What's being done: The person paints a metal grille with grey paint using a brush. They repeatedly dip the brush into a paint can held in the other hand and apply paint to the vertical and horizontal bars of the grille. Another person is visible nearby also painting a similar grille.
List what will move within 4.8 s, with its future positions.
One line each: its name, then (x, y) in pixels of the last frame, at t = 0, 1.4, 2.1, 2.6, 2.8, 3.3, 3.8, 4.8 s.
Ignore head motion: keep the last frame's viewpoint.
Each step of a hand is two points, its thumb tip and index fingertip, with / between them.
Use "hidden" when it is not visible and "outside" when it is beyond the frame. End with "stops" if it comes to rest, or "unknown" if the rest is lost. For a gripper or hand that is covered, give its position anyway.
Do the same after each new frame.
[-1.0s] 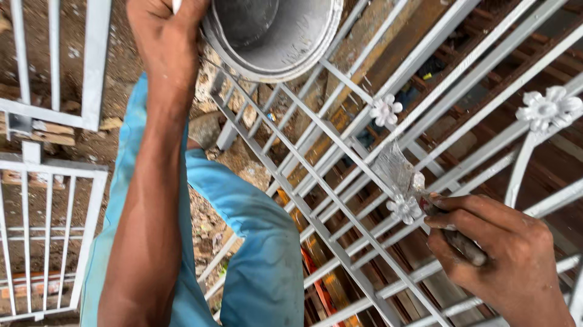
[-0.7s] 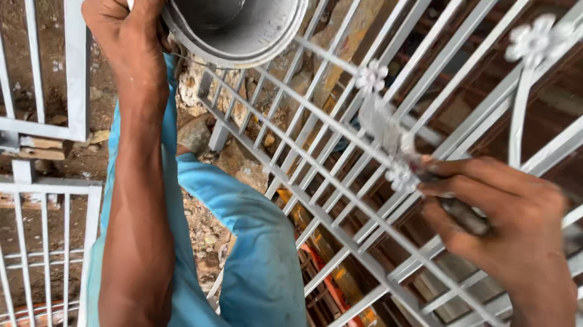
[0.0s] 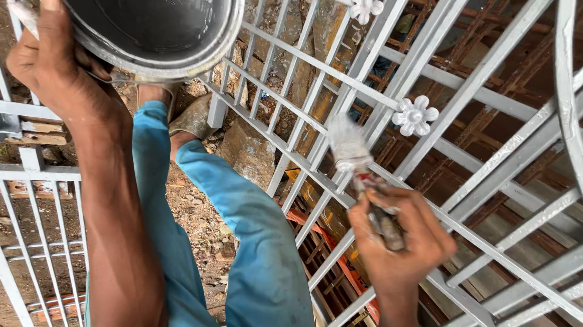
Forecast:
grey paint can: (150, 32) (137, 67) (80, 23) (75, 11) outside (67, 6) (47, 7) outside
paintbrush: (366, 182) (314, 153) (331, 115) (315, 131) (307, 136) (321, 129) (279, 103) (273, 111)
left hand: (56, 18)/(87, 71) (55, 61)/(81, 89) (15, 21)/(38, 69) outside/(37, 50) outside/(25, 48) (3, 5)/(35, 48) outside/(27, 43) outside/(13, 35)
right hand: (362, 193)/(374, 187) (314, 185)/(318, 177) (353, 142)/(346, 132) (339, 159)/(340, 153) (329, 165)/(324, 152) (330, 171)/(324, 159) (299, 123)/(294, 116) (274, 110)/(272, 103)

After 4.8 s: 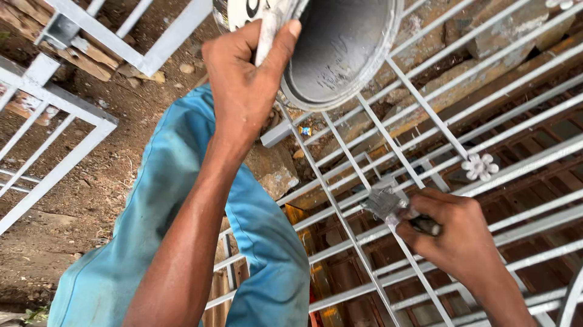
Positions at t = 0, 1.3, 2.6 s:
grey paint can: (323, 41) (283, 12) (302, 1)
paintbrush: (401, 213) (394, 149) (402, 67)
left hand: (289, 22)/(277, 60) outside/(204, 20) (272, 31)/(259, 62)
right hand: (405, 214)/(401, 205) (405, 156)/(390, 145) (414, 85)/(420, 76)

